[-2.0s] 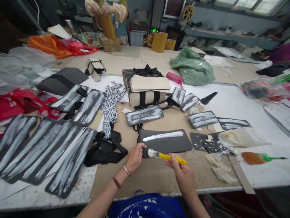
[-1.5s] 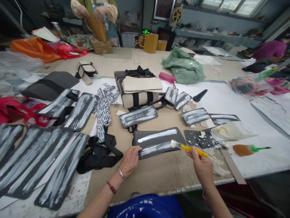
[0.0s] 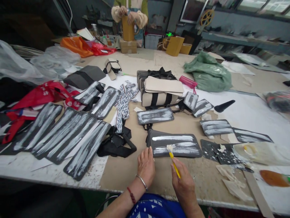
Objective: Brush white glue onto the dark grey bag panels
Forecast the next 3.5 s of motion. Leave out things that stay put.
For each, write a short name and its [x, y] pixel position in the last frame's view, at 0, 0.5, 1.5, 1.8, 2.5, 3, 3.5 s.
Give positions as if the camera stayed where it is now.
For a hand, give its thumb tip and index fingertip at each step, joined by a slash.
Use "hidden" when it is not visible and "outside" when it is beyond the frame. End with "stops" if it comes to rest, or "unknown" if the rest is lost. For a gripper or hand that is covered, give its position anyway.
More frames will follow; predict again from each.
yellow-handled glue brush: [174, 161] [175, 161] [161, 147] [164, 153] [212, 148] [221, 156] [174, 145]
left hand: [150, 159]/[151, 148] [152, 152]/[153, 150] [153, 148]/[153, 148] [152, 148]/[153, 148] [155, 150]/[152, 149] stops
right hand: [173, 167]/[171, 159] [174, 168]/[172, 159] [164, 154]/[160, 146] [166, 157]/[163, 151] [217, 147]/[212, 146] [227, 157]/[221, 156] [184, 143]/[178, 142]

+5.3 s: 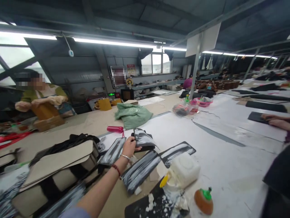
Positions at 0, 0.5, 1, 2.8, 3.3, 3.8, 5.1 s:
yellow-handled glue brush: hidden hidden [166, 189] hidden hidden hidden outside
dark grey bag panel: [144, 139] [157, 125] [149, 109] [161, 135] [161, 138] [160, 142] [160, 142]
dark grey bag panel: hidden [163, 131] [161, 125] hidden hidden outside outside
left hand: [137, 142]/[136, 140] [153, 125]/[152, 122] [141, 112]/[141, 108] [156, 137]/[156, 135] unknown

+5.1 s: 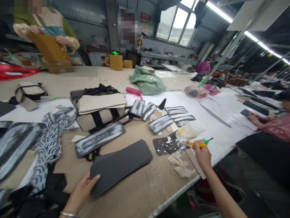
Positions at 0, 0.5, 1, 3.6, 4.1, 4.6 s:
yellow-handled glue brush: [195, 144] [183, 140] [150, 157] [167, 153] [118, 163] [124, 167]
dark grey bag panel: [121, 165] [121, 167] [127, 160] [125, 162] stops
left hand: [102, 174]/[101, 171] [100, 175]/[96, 177] [100, 179]/[96, 184] [99, 178]/[100, 176] [97, 180]/[101, 176] [97, 180]/[99, 178]
right hand: [196, 142]/[195, 143] [183, 139]/[181, 139] [154, 156]/[153, 155] [171, 150]/[169, 150] [120, 160]/[124, 157] unknown

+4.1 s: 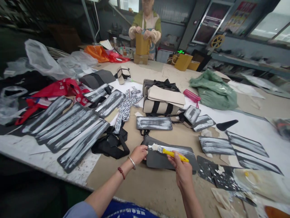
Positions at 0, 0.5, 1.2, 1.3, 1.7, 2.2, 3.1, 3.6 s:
yellow-handled glue brush: [169, 153] [174, 160] [181, 171] [189, 171] [179, 168] [204, 177] [200, 168] [199, 166]

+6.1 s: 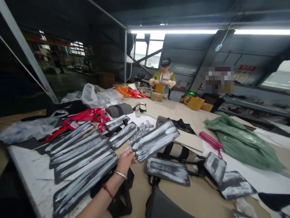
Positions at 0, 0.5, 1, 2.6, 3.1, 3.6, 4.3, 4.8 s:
dark grey bag panel: [155, 141] [149, 136] [144, 133] stops
dark grey bag panel: [174, 209] [174, 209] [174, 209] [174, 209] [174, 209] [174, 209] outside outside

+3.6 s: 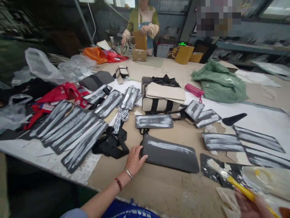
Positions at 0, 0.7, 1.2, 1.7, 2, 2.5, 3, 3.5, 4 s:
yellow-handled glue brush: hidden [169, 154] [170, 153] [166, 150] [203, 164] [162, 165] [215, 184] [194, 174] [151, 162]
left hand: [145, 155]/[143, 147] [142, 150]/[146, 142] [147, 147]/[150, 142] [148, 148]/[147, 152] [148, 148]/[147, 152] [146, 149]/[143, 152] [145, 149]/[143, 153] [145, 149]/[144, 153] [146, 151]/[146, 153]

